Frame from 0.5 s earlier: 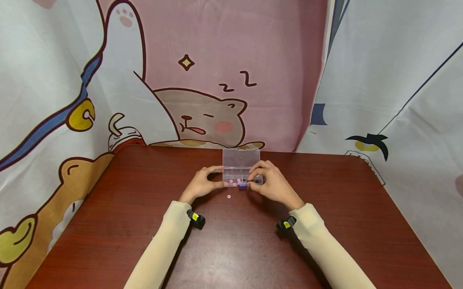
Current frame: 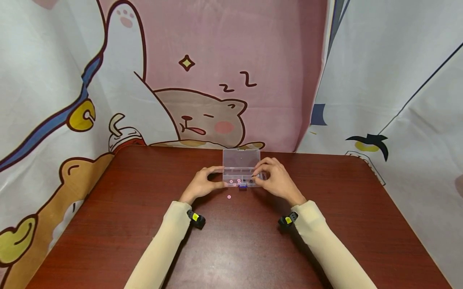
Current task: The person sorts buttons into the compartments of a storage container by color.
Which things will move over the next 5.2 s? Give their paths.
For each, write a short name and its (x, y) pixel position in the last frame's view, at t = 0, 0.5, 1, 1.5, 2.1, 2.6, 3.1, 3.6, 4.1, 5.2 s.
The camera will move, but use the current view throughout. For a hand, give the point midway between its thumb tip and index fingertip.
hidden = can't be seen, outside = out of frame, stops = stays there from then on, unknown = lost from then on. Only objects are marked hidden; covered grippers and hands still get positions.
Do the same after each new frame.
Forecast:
right hand: (259, 178) (261, 175) (259, 175) (248, 186) (237, 198) (235, 199) (234, 199) (234, 199) (234, 200) (237, 195)

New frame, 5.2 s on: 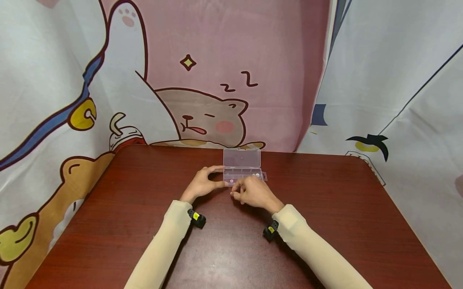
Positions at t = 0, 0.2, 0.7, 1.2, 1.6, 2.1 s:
small pink button: (231, 193) (234, 190) (237, 183) (239, 176) (237, 174) (236, 181)
right hand: (237, 195) (239, 191) (243, 184) (244, 176) (243, 174) (244, 172)

